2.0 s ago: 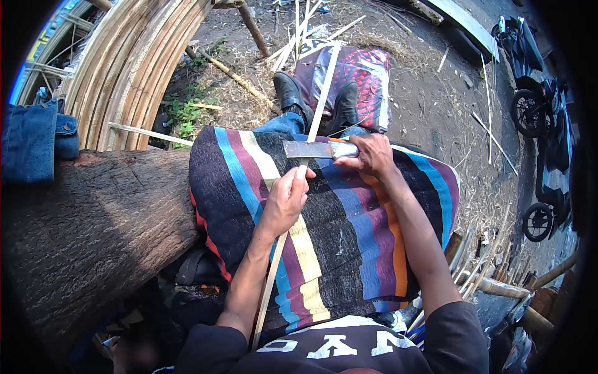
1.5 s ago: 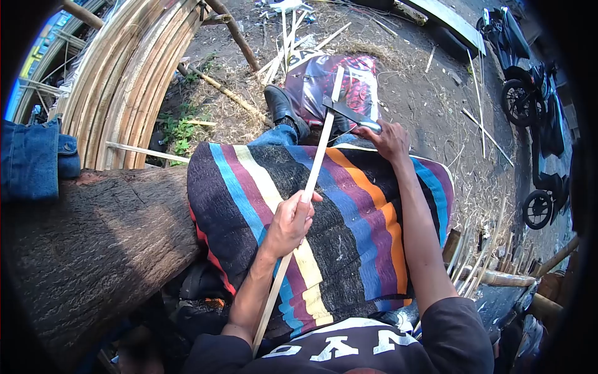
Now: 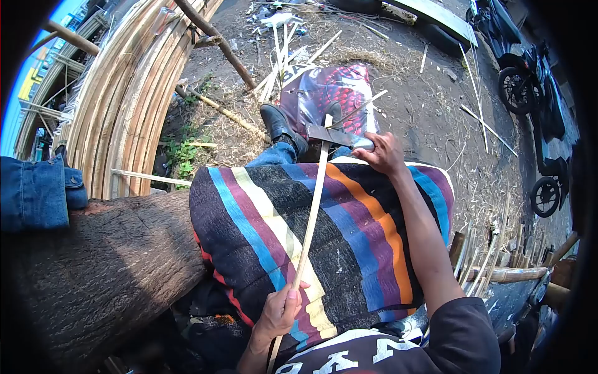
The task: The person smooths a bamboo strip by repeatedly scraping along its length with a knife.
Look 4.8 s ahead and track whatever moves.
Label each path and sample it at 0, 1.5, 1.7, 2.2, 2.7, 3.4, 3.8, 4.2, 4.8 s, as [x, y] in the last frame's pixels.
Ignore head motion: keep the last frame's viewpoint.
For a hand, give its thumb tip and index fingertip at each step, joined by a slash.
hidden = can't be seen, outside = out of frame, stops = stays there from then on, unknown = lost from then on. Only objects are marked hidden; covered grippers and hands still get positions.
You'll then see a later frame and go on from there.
long thin bamboo strip: [301, 266] [286, 221] [285, 214] [288, 218] [296, 219] [299, 219] [293, 258] [283, 245] [284, 223]
broad-bladed knife: [341, 138] [301, 197] [307, 177] [321, 152] [318, 158] [333, 138] [337, 128] [338, 124] [294, 199]
left hand: [294, 289]/[307, 287] [287, 203]/[295, 205] [286, 199]/[292, 204] [288, 200]/[296, 206] [295, 209]/[305, 217] [299, 215]/[307, 222] [291, 270]/[299, 277] [283, 250]/[291, 255] [286, 222]/[292, 224]
right hand: [351, 152]/[367, 143] [314, 205]/[331, 183] [317, 190]/[333, 170] [329, 164]/[346, 153] [329, 173]/[351, 160] [344, 154]/[361, 143] [348, 139]/[370, 138] [344, 142]/[356, 148] [312, 209]/[329, 184]

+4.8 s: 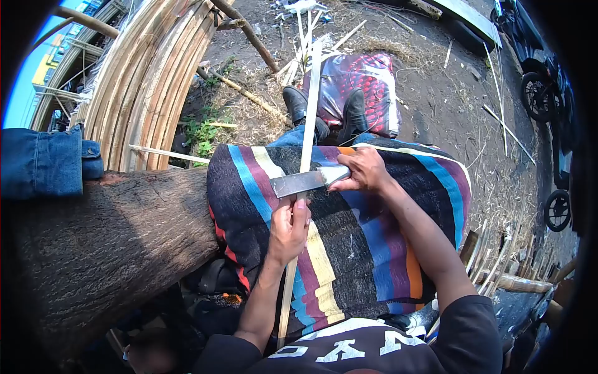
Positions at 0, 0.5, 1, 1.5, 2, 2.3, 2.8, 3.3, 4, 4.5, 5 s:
long thin bamboo strip: [301, 201] [300, 201] [302, 205] [309, 232] [289, 247] [282, 202] [296, 196] [302, 196] [309, 190] [307, 193] [307, 186]
broad-bladed knife: [313, 180] [322, 165] [334, 145] [354, 117] [426, 84] [372, 108] [318, 160] [317, 166] [327, 154] [318, 169] [316, 165]
left hand: [303, 200]/[309, 203] [301, 199]/[307, 203] [304, 205]/[312, 208] [307, 244]/[315, 248] [286, 266]/[296, 269] [279, 198]/[295, 206] [292, 164]/[305, 174] [298, 164]/[313, 176] [307, 167]/[320, 175] [305, 166]/[313, 170] [307, 172]/[314, 183]
right hand: [330, 190]/[349, 167] [336, 174]/[357, 154] [346, 157]/[366, 142] [360, 136]/[379, 128] [427, 96]/[419, 124] [382, 126]/[383, 147] [329, 173]/[342, 166] [328, 179]/[346, 165] [341, 166]/[356, 159] [329, 184]/[348, 170] [332, 175]/[353, 162]

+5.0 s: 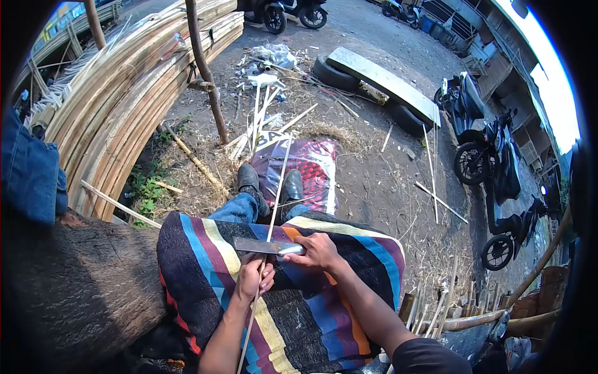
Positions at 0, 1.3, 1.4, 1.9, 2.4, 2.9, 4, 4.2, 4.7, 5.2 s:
long thin bamboo strip: [262, 266] [254, 276] [250, 275] [258, 273] [270, 273] [267, 266] [251, 270] [251, 271] [242, 267] [255, 279]
broad-bladed knife: [269, 248] [277, 233] [270, 236] [272, 245] [295, 222] [289, 217] [273, 245] [275, 241] [276, 236] [285, 223]
left hand: [262, 254]/[269, 264] [252, 249]/[259, 262] [248, 248]/[256, 261] [256, 251]/[263, 266] [267, 258]/[273, 273] [264, 252]/[272, 265] [243, 247]/[260, 252] [247, 249]/[256, 249] [239, 247]/[248, 241] [248, 248]/[252, 248]
right hand: [284, 258]/[301, 246] [281, 247]/[293, 231] [277, 253]/[292, 237] [281, 256]/[298, 237] [297, 231]/[311, 222] [293, 235]/[308, 228] [280, 259]/[291, 244] [282, 255]/[294, 240] [281, 249]/[298, 241] [290, 240]/[298, 227]

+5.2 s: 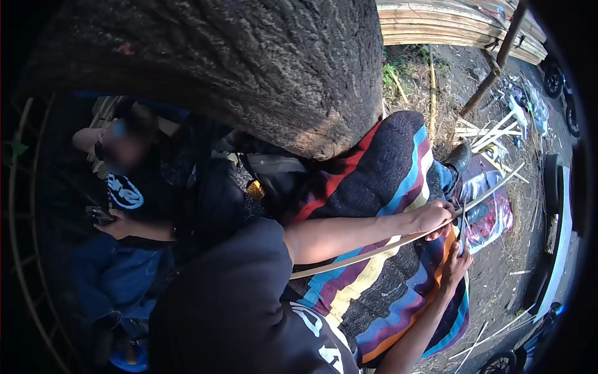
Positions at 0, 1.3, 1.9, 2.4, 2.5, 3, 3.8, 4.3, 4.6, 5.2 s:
long thin bamboo strip: [420, 236] [438, 235] [435, 242] [411, 247] [412, 244] [430, 238] [434, 231] [442, 232] [432, 228] [434, 233]
broad-bladed knife: [462, 229] [457, 228] [468, 241] [464, 227] [464, 228] [441, 230] [468, 222] [475, 224] [450, 222] [452, 225]
left hand: [449, 215]/[450, 219] [452, 221]/[459, 229] [453, 235]/[445, 242] [438, 241]/[436, 245] [442, 237]/[435, 244] [454, 243]/[449, 239] [453, 233]/[449, 235] [458, 231]/[454, 237] [439, 235]/[444, 231] [449, 237]/[448, 230]
right hand: [453, 243]/[461, 243] [454, 249]/[461, 242] [455, 261]/[452, 266] [462, 241]/[457, 249] [461, 241]/[455, 250] [436, 248]/[449, 253] [460, 236]/[466, 247] [460, 238]/[470, 244] [443, 237]/[459, 233] [444, 240]/[460, 238]

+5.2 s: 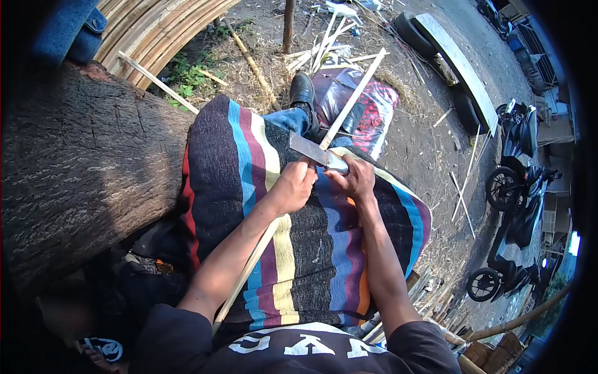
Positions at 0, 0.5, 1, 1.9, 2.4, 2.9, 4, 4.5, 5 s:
long thin bamboo strip: [301, 181] [304, 176] [305, 172] [306, 175] [302, 178] [318, 183] [299, 182] [287, 180] [293, 179]
broad-bladed knife: [320, 155] [331, 149] [327, 142] [427, 137] [321, 150] [391, 127] [347, 139] [320, 162] [310, 166]
left hand: [317, 172]/[314, 166] [319, 168]/[317, 172] [322, 160]/[326, 162] [316, 165]/[325, 171] [312, 160]/[314, 178] [329, 173]/[340, 180] [300, 155]/[315, 155] [296, 151]/[304, 148] [301, 149]/[307, 150]
right hand: [323, 174]/[339, 158] [332, 163]/[352, 158] [331, 161]/[354, 160] [411, 140]/[401, 157] [326, 171]/[337, 155] [381, 138]/[381, 155] [346, 156]/[356, 163] [328, 179]/[344, 176] [318, 184]/[331, 173]

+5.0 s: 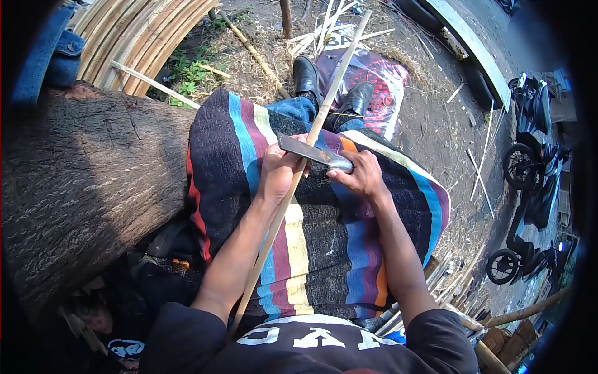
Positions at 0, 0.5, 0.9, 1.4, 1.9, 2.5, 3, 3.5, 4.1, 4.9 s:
long thin bamboo strip: [298, 171] [303, 171] [293, 183] [300, 171] [304, 168] [305, 162] [297, 158] [298, 158] [298, 151] [284, 165]
broad-bladed knife: [317, 154] [342, 128] [309, 157] [324, 140] [340, 131] [345, 133] [317, 148] [329, 135] [330, 135] [311, 151]
left hand: [304, 139]/[312, 139] [306, 142]/[314, 143] [302, 140]/[312, 138] [307, 141]/[313, 139] [307, 137]/[317, 135] [312, 134]/[323, 136] [303, 138]/[313, 135] [303, 134]/[311, 130] [296, 135]/[307, 132] [289, 117]/[294, 125]
right hand: [326, 174]/[341, 160] [346, 147]/[360, 143] [320, 176]/[336, 166] [327, 159]/[337, 151] [354, 145]/[349, 169] [359, 144]/[351, 155] [335, 163]/[335, 166] [339, 155]/[340, 161] [339, 156]/[338, 160] [321, 171]/[325, 175]

